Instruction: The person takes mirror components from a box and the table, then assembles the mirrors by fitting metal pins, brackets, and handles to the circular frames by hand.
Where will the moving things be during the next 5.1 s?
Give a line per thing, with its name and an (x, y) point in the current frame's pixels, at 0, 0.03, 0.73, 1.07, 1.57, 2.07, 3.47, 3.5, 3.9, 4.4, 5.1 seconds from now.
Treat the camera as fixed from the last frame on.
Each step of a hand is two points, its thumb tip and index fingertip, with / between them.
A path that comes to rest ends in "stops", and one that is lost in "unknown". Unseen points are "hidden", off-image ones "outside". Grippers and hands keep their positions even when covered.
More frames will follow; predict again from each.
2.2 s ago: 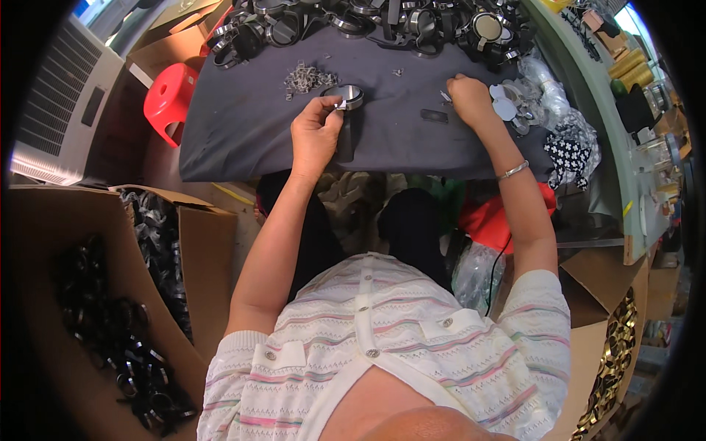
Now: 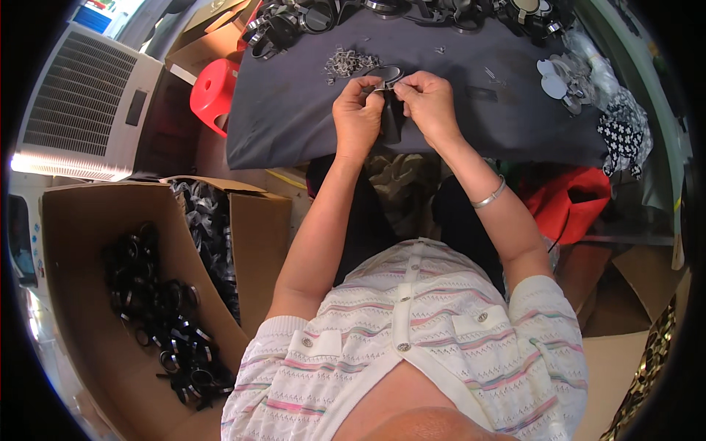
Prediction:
black-handled ring frame with shiny disc: (385, 84) (385, 84) (383, 83) (383, 82) (385, 87) (387, 81) (372, 83) (374, 84) (391, 92) (373, 74) outside
small flat dark tool: (482, 94) (482, 94) (482, 94) (482, 94) hidden hidden (378, 85) (380, 85) (366, 81) (467, 81) (469, 86)
left hand: (375, 92)/(379, 84) (375, 93)/(379, 84) (375, 92)/(379, 84) (377, 90)/(380, 83) (380, 93)/(386, 85) (375, 92)/(366, 85) (362, 91)/(360, 93) (363, 95)/(360, 95) (372, 102)/(357, 98) (357, 77)/(351, 77) (590, 268)/(639, 240)
right hand: (395, 86)/(395, 90) (396, 87)/(396, 92) (391, 81)/(393, 86) (390, 86)/(394, 88) (393, 92)/(397, 76) (460, 80)/(461, 74) (381, 89)/(379, 79) (380, 91)/(378, 81) (372, 92)/(369, 80) (463, 83)/(471, 84) (468, 87)/(476, 86)

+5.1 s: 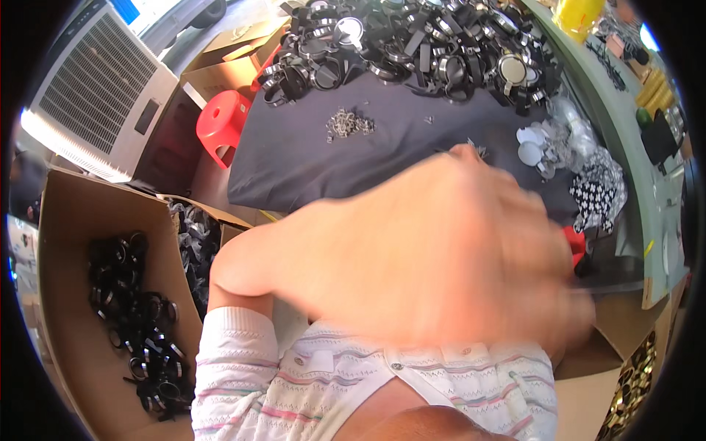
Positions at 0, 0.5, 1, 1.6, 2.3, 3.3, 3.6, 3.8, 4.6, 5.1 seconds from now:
steel ring frame with black handle: hidden hidden hidden hidden hidden (163, 285) (150, 274) (154, 274) (139, 267) (121, 249)
small flat dark tool: (447, 154) (447, 158) (439, 150) (444, 161) (442, 153) (485, 136) (480, 140) (479, 140) (478, 142) (480, 149)
steel ring frame with black handle: hidden hidden hidden hidden hidden (178, 341) (160, 322) (160, 316) (160, 291) (165, 302)
right hand: (445, 156)/(453, 155) (440, 156)/(448, 154) (439, 150)/(446, 150) (442, 163)/(449, 161) (450, 152)/(450, 141) (487, 140)/(495, 134) (481, 140)/(488, 135) (481, 147)/(486, 142) (475, 154)/(478, 150) (477, 153)/(478, 147)

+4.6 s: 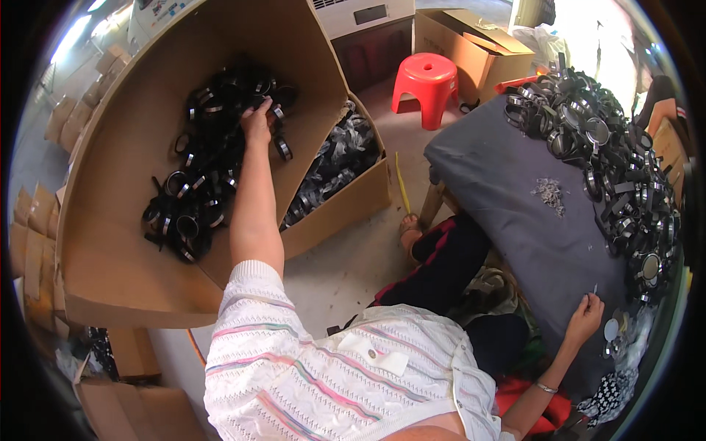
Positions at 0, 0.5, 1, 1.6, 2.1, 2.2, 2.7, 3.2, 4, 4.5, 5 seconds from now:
steel ring frame with black handle: (274, 111) (282, 83) (538, 195) (574, 248) (561, 243) (563, 244) (556, 237) stops
round shiny metal disc with tab: hidden hidden hidden hidden (615, 328) (614, 327) (613, 322) (579, 234) (569, 231) stops
steel ring frame with black handle: (284, 149) (276, 161) stops
left hand: (269, 100)/(266, 98) (286, 70)/(279, 64) (531, 237)/(548, 225) (546, 240)/(557, 219) (543, 254)/(559, 238) (545, 253)/(562, 235) (544, 250)/(557, 229) (548, 256)/(557, 214) (547, 248)/(555, 237) (547, 240)/(554, 236) (547, 237)/(553, 235)
right hand: (587, 296)/(590, 295) (593, 298)/(597, 295) (540, 250)/(528, 254) (548, 263)/(552, 273) (585, 292)/(590, 288) (604, 322)/(608, 318) (604, 339)/(605, 338) (573, 251)/(578, 249) (555, 250)/(560, 249) (592, 242)/(591, 239) (591, 250)/(592, 249)

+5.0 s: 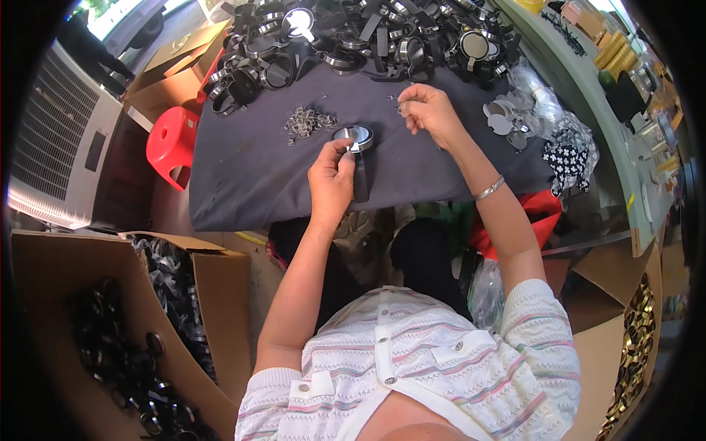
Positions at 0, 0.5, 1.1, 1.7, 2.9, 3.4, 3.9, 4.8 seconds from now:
round shiny metal disc with tab: (354, 137) (351, 133) hidden hidden (357, 134) (356, 133) (352, 133) (365, 126)
small metal spring: (400, 108) (355, 144) hidden hidden hidden hidden hidden hidden
left hand: (348, 153)/(352, 144) (348, 149)/(353, 141) (334, 151)/(341, 142) (333, 151)/(338, 143) (343, 150)/(347, 141) (344, 151)/(349, 142) (326, 149)/(331, 139) (345, 140)/(348, 133)
right hand: (403, 106)/(402, 105) (366, 146)/(367, 143) (351, 159)/(360, 158) (344, 156)/(348, 151) (444, 129)/(444, 127) (437, 127)/(437, 123) (420, 126)/(421, 122) (416, 152)/(415, 148)

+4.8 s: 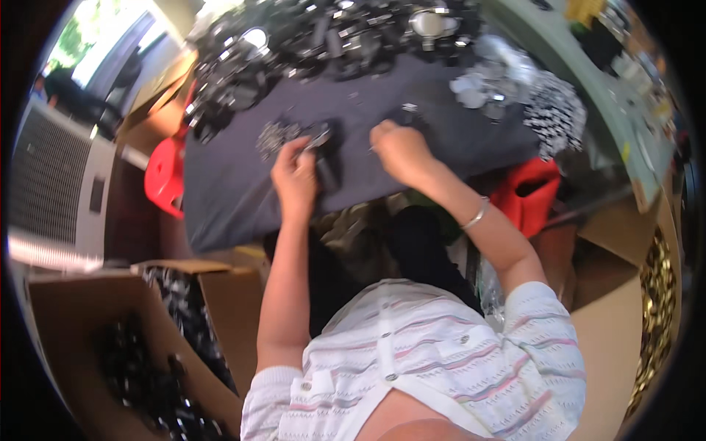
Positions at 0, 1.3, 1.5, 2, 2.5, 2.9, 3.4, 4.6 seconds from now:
steel ring frame with black handle: (321, 139) (312, 144) (315, 146) (317, 145) (318, 149) (309, 146) (314, 158) (309, 150)
round shiny metal disc with tab: (319, 133) (310, 138) (314, 140) (317, 139) (317, 144) (307, 141) (310, 153) (308, 145)
small flat dark tool: (404, 128) (404, 128) (404, 128) (393, 131) (381, 134) (320, 147) (316, 156) (372, 141)
thin metal hinge pin: (371, 148) (313, 148) (320, 150) hidden hidden hidden hidden hidden
left hand: (307, 151)/(309, 144) (306, 157)/(308, 147) (310, 157)/(313, 147) (305, 157)/(295, 152) (303, 159)/(303, 159) (302, 156)/(302, 155) (314, 170)/(305, 167) (296, 161)/(288, 164)
right hand: (379, 146)/(378, 143) (318, 148)/(323, 146) (326, 149)/(333, 142) (387, 128)/(385, 125) (387, 137)/(383, 130) (324, 150)/(322, 141) (322, 160)/(319, 151) (378, 143)/(382, 138)

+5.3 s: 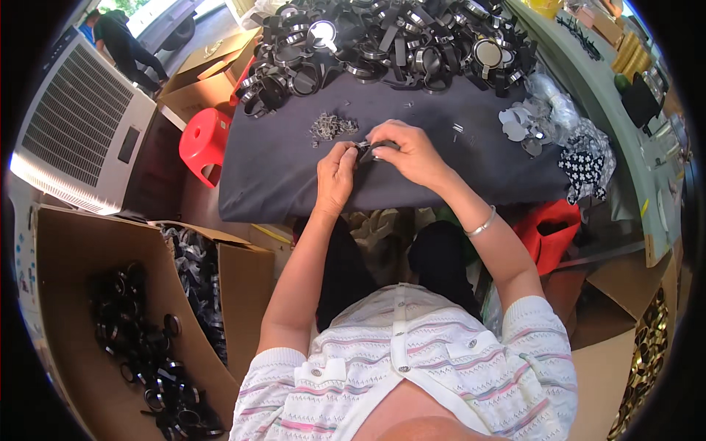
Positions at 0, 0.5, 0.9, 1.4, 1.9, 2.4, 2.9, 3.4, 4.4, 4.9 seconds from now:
steel ring frame with black handle: (373, 149) (369, 155) (370, 154) outside hidden hidden hidden hidden hidden hidden
small flat dark tool: (381, 144) (363, 142) (443, 129) (496, 152) (497, 148) (497, 150) (497, 151) (497, 143) hidden hidden
left hand: (351, 150)/(356, 151) (360, 164)/(355, 157) (351, 155)/(345, 155) outside (488, 6)/outside (489, 14)/outside (505, 32)/(493, 10) (502, 108)/(517, 94) (416, 149)/(429, 115) (381, 185)/(369, 159)
right hand: (381, 148)/(378, 143) (363, 155)/(362, 147) (433, 135)/(439, 130) (486, 158)/(493, 155) (484, 159)/(493, 155) unknown

